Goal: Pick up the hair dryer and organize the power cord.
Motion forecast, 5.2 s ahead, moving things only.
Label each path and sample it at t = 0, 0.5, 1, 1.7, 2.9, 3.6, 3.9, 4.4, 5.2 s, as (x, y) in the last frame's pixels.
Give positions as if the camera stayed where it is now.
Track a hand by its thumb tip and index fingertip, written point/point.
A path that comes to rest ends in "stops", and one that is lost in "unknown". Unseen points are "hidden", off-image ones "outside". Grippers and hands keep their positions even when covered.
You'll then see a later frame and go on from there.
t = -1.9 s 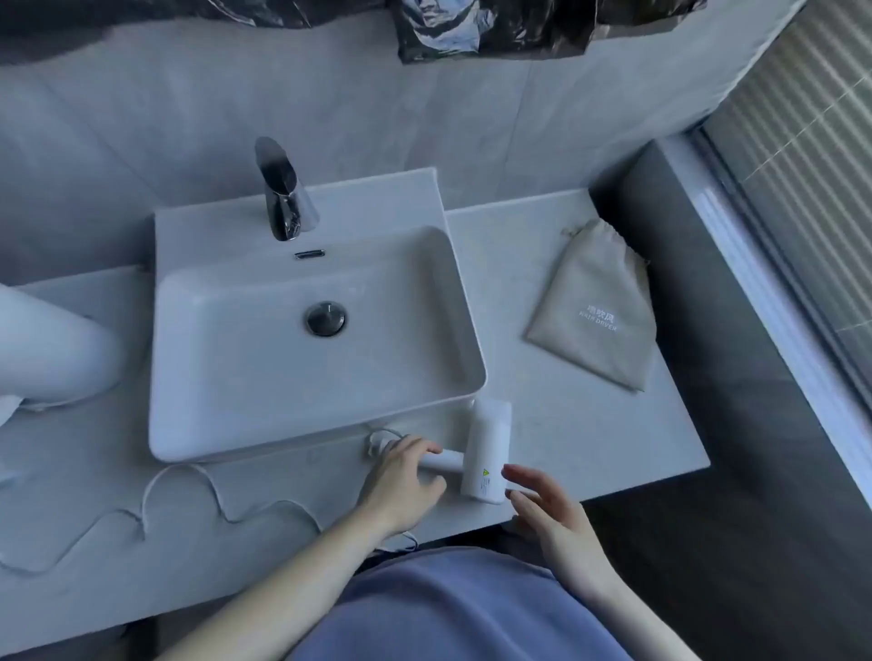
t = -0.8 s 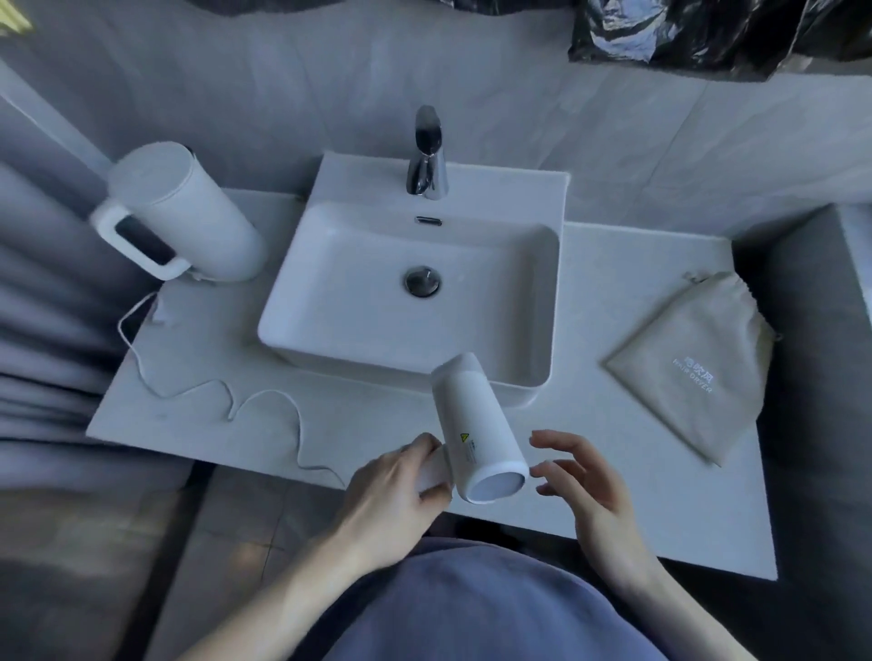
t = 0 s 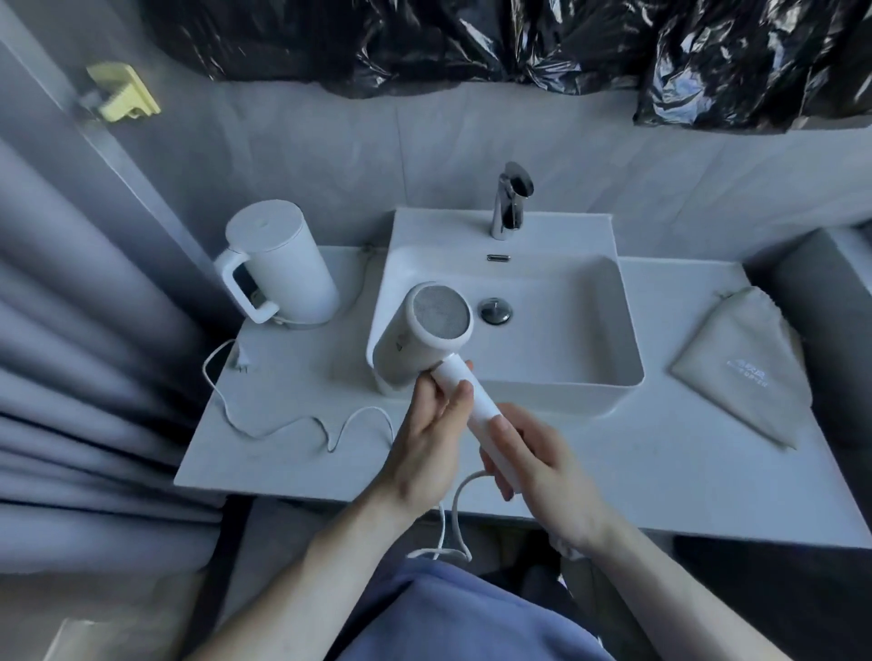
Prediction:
white hair dryer with cord: (439, 357) (430, 415) (345, 439) (299, 429) (272, 425) (254, 432) (269, 450) (263, 445) (262, 407)
left hand: (466, 386)/(468, 365) (441, 447)/(447, 409) (407, 401)/(375, 400) (396, 370)/(373, 363) (423, 376)/(354, 390) (414, 377)/(397, 363) (442, 438)/(417, 424) (443, 434)/(442, 315) (412, 356)/(403, 359)
right hand: (488, 418)/(483, 449) (466, 426)/(455, 470) (507, 345)/(487, 360) (420, 433)/(405, 460) (418, 388)/(433, 428) (465, 437)/(465, 474) (487, 331)/(493, 356) (449, 334)/(459, 376) (440, 499)/(435, 534)

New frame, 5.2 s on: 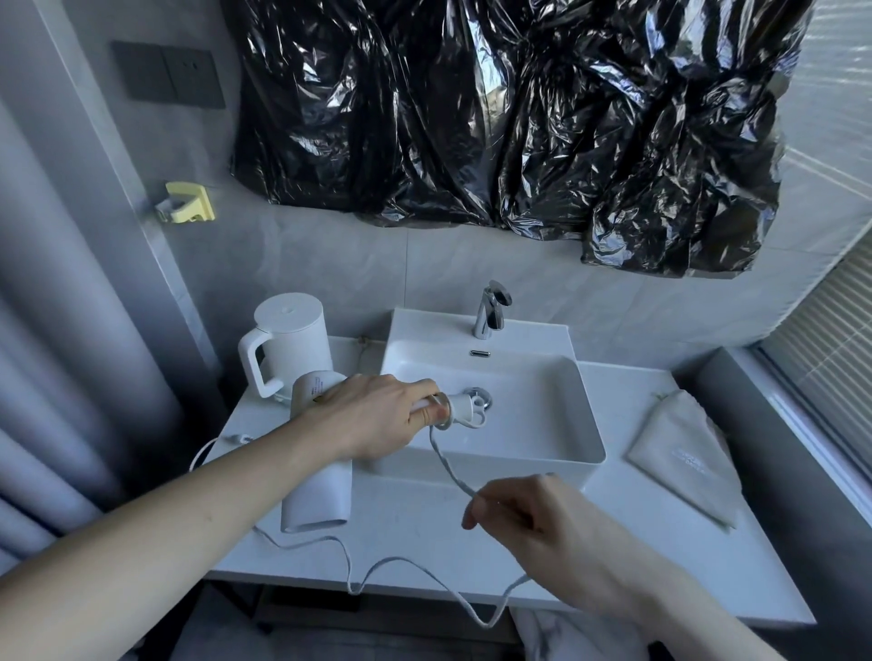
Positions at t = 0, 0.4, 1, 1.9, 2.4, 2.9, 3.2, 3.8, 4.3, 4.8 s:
white hair dryer with cord: (334, 436) (354, 453) (354, 445) (345, 439) (349, 448) (350, 429) (352, 424) (351, 452) (352, 441) (345, 423)
left hand: (443, 407)/(430, 412) (481, 449)/(463, 443) (480, 417)/(502, 381) (449, 431)/(437, 425) (475, 438)/(481, 400) (460, 402)/(466, 388) (448, 393)/(448, 381) (467, 447)/(471, 434) (468, 422)/(497, 359) (443, 384)/(450, 362)
right hand: (480, 498)/(474, 530) (524, 364)/(519, 401) (490, 431)/(495, 434) (515, 405)/(510, 438) (512, 358)/(508, 391) (472, 425)/(464, 469) (473, 466)/(462, 504) (503, 374)/(506, 396) (476, 416)/(483, 421) (463, 456)/(445, 487)

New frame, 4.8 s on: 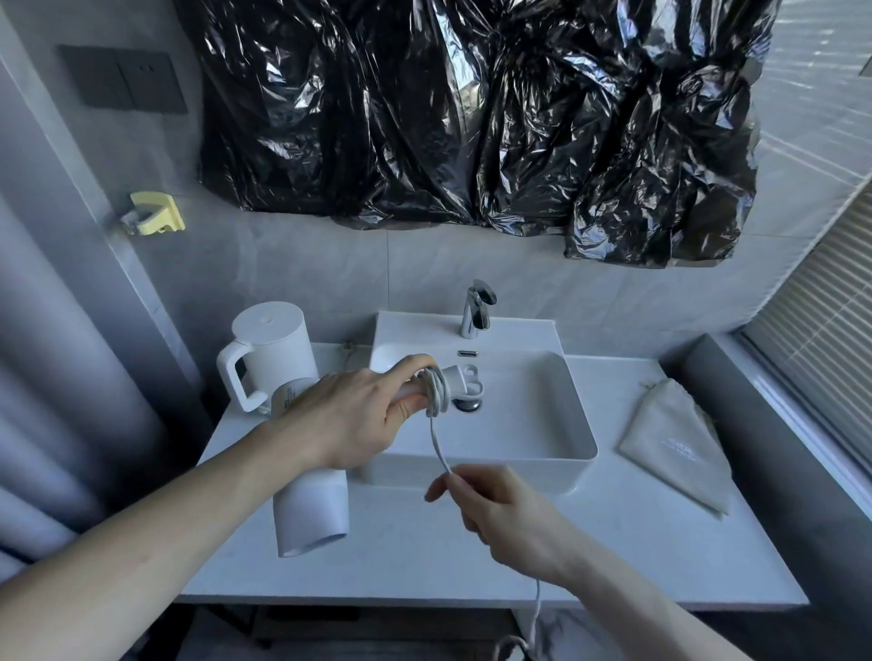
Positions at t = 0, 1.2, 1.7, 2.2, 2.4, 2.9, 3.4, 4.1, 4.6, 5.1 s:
white hair dryer with cord: (327, 443) (330, 466) (334, 458) (324, 451) (329, 466) (331, 487) (333, 475) (316, 444) (326, 492) (326, 493)
left hand: (427, 395)/(434, 371) (445, 434)/(453, 369) (434, 403)/(448, 379) (421, 420)/(431, 398) (436, 440)/(446, 423) (455, 445)/(473, 407) (450, 422)/(472, 358) (412, 401)/(420, 379) (449, 460)/(474, 427) (453, 451)/(470, 379)
right hand: (451, 469)/(435, 503) (455, 387)/(465, 410) (454, 438)/(434, 482) (468, 458)/(473, 503) (471, 419)/(483, 459) (479, 359)/(485, 393) (454, 405)/(470, 423) (458, 458)/(462, 499) (479, 374)/(503, 402) (467, 391)/(488, 428)

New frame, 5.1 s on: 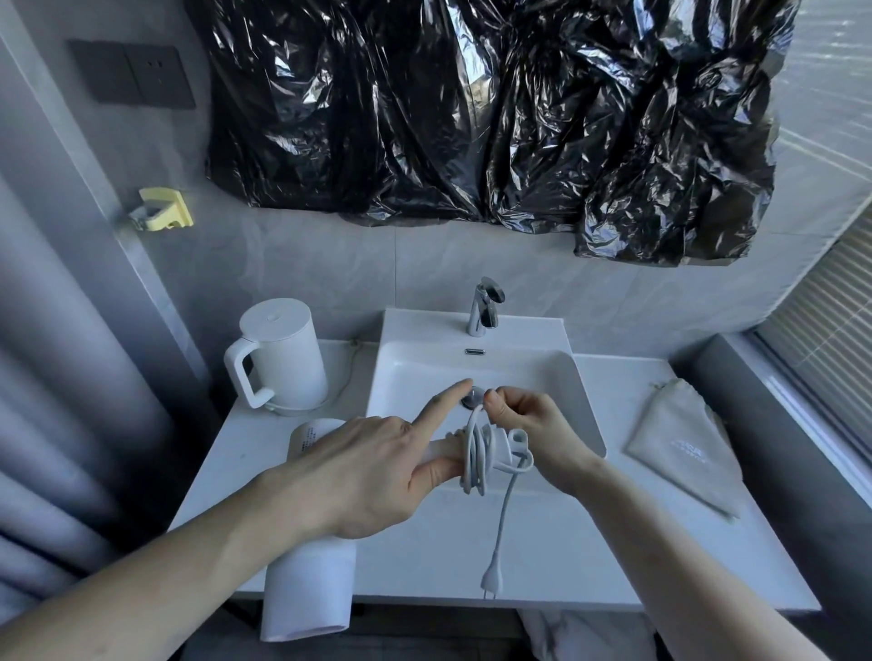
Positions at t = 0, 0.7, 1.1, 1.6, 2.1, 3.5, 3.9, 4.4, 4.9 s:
white hair dryer with cord: (334, 493) (323, 449) (334, 487) (333, 495) (337, 473) (334, 478) (340, 500) (340, 518) (363, 530)
left hand: (462, 453)/(480, 380) (427, 413)/(440, 383) (451, 467)/(468, 438) (464, 470)/(482, 433) (454, 438)/(474, 378) (425, 421)/(438, 396) (449, 473)/(468, 445) (471, 495)/(494, 461) (465, 465)/(489, 421)
right hand: (476, 391)/(497, 430) (468, 487)/(479, 534) (477, 404)/(499, 439) (466, 372)/(480, 404) (484, 443)/(494, 451) (496, 490)/(475, 508) (499, 460)/(513, 463) (487, 414)/(502, 433) (484, 468)/(483, 474)

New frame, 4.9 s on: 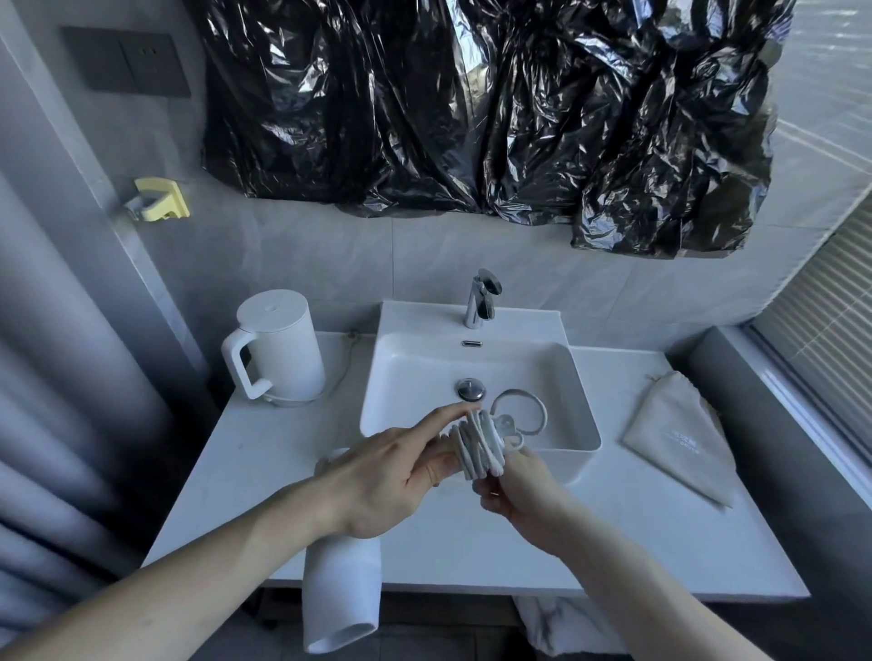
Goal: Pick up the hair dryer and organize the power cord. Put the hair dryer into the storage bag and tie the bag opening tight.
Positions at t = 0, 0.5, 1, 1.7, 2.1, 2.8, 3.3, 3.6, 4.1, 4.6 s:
white hair dryer with cord: (358, 515) (363, 523) (393, 534) (507, 504) (628, 481) (715, 457) (852, 414) (845, 387) (817, 367) (812, 381)
beige drawstring storage bag: (681, 435) (681, 435) (681, 435) (681, 435) (681, 435) (681, 435) (681, 435) (673, 434) (645, 496) (640, 506)
left hand: (459, 451)/(482, 408) (456, 452)/(474, 421) (488, 475)/(508, 440) (573, 504)/(618, 440) (682, 489)/(755, 454) (723, 481)/(786, 455) (710, 435)/(715, 425) (712, 507)/(702, 478) (623, 497)/(610, 486) (730, 582)/(701, 523)
right hand: (478, 456)/(477, 461) (483, 501)/(454, 458) (490, 468)/(481, 467) (606, 495)/(597, 470) (732, 490)/(696, 498) (785, 499)/(787, 506) outside outside (857, 403)/(843, 409) (861, 417)/(835, 427)

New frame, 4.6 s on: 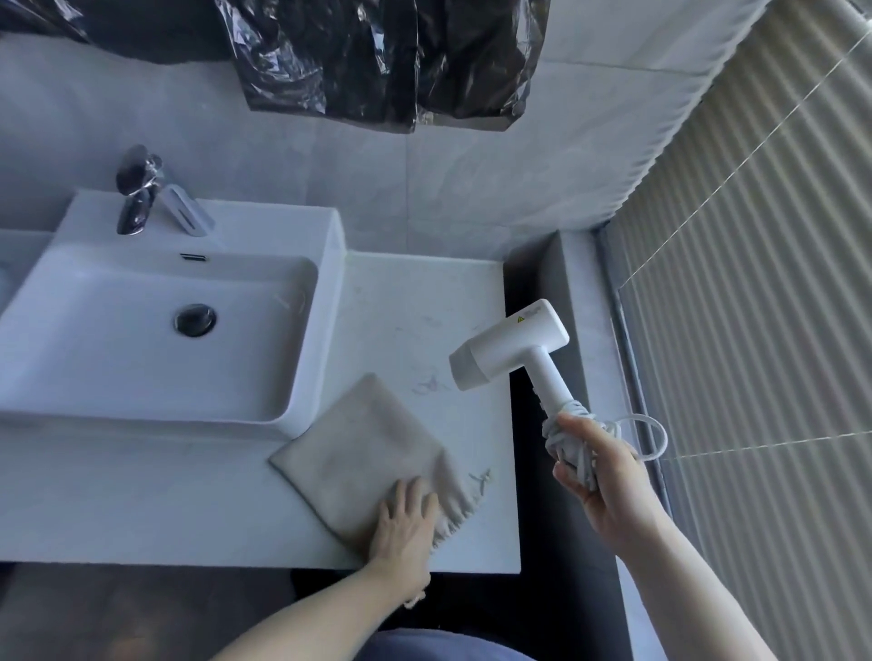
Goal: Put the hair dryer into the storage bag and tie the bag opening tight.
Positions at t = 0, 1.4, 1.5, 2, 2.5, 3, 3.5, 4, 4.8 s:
white hair dryer with cord: (531, 354) (294, 463) (264, 472) (204, 564) (215, 533) (252, 518) (236, 498) (236, 554) (180, 552)
beige drawstring storage bag: (375, 466) (308, 464) (299, 473) (304, 521) (261, 542) (221, 505) (260, 540) (240, 537) (183, 583)
left hand: (421, 563)/(426, 492) (261, 504)/(283, 401) (255, 511)/(273, 407) (187, 545)/(241, 428) (180, 582)/(238, 446) (212, 576)/(222, 443) (174, 588)/(214, 448) (185, 574)/(223, 451) (117, 549)/(154, 444)
right hand: (554, 423)/(545, 421) (359, 583)/(391, 554) (336, 581)/(357, 558) (277, 656)/(320, 620) (216, 543)/(246, 536) (216, 506)/(253, 492) (256, 531)/(271, 520) (198, 571)/(242, 519) (246, 564)/(207, 533)

